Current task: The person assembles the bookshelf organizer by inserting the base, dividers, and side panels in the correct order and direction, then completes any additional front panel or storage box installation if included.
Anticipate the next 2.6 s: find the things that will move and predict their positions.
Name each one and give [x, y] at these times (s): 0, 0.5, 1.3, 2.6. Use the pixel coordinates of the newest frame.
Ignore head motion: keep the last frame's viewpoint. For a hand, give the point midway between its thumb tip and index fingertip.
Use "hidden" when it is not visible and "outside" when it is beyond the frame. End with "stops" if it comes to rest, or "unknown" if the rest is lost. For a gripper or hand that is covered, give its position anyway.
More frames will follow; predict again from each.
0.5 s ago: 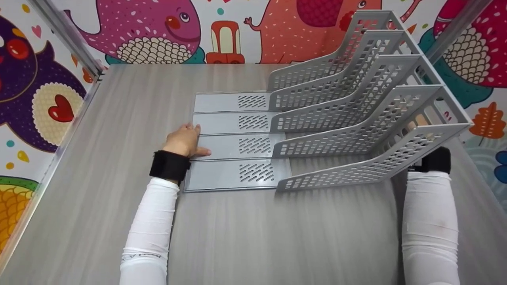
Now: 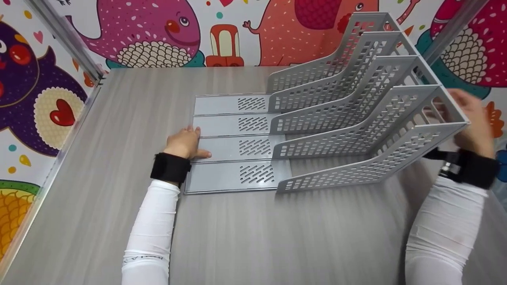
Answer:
right hand: [446, 92] [394, 138] [305, 183] [309, 181]

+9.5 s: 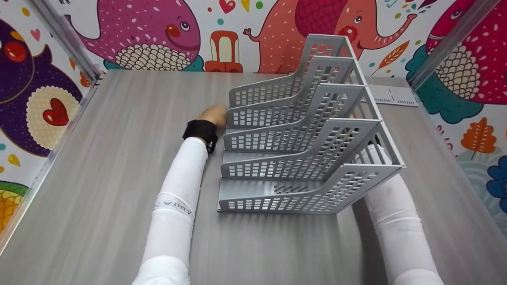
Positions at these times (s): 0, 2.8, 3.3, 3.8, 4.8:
gray perforated divider rack: hidden [303, 102] [301, 98] [300, 90] [299, 89]
wide gray slotted base plate: [271, 157] [269, 126] [268, 122] [269, 114] [268, 113]
left hand: [225, 123] [217, 144] [219, 158] stops

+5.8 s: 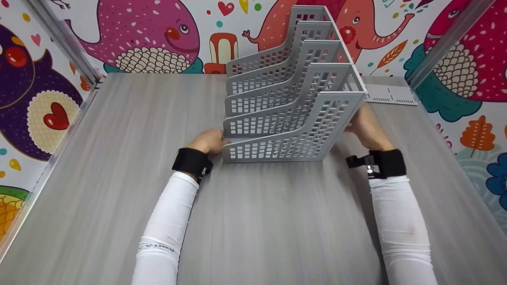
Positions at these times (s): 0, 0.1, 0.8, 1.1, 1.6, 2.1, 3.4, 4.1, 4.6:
gray perforated divider rack: [297, 90] [298, 91] [307, 91] [296, 96] [275, 94] [271, 94] [264, 99] stops
wide gray slotted base plate: [268, 114] [268, 115] [265, 104] [242, 103] [227, 90] [227, 88] [226, 94] stops
narrow gray front panel: [378, 94] [378, 94] [378, 94] [378, 94] [378, 94] [378, 94] [368, 91] [370, 100] [374, 111]
left hand: [225, 148] [225, 148] [228, 135] [215, 113] [212, 92] [235, 97] [242, 104] stops
right hand: [340, 100] [357, 87] [397, 94] [379, 104] [344, 119] [334, 121] [324, 106] [330, 119] [337, 126]

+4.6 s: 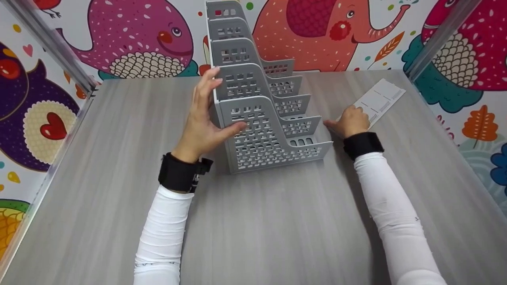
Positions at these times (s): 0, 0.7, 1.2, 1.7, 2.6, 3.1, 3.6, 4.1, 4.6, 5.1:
narrow gray front panel: [371, 108] [343, 105] [340, 105] [339, 105] [335, 99] [327, 95] [323, 90] [321, 87] [318, 87] [315, 89]
left hand: [236, 106] [235, 106] [231, 104] [223, 97] stops
right hand: [336, 123] [335, 136] [336, 135] [340, 130] [339, 119] [332, 113] [330, 111] [329, 110] [326, 109] [329, 101]

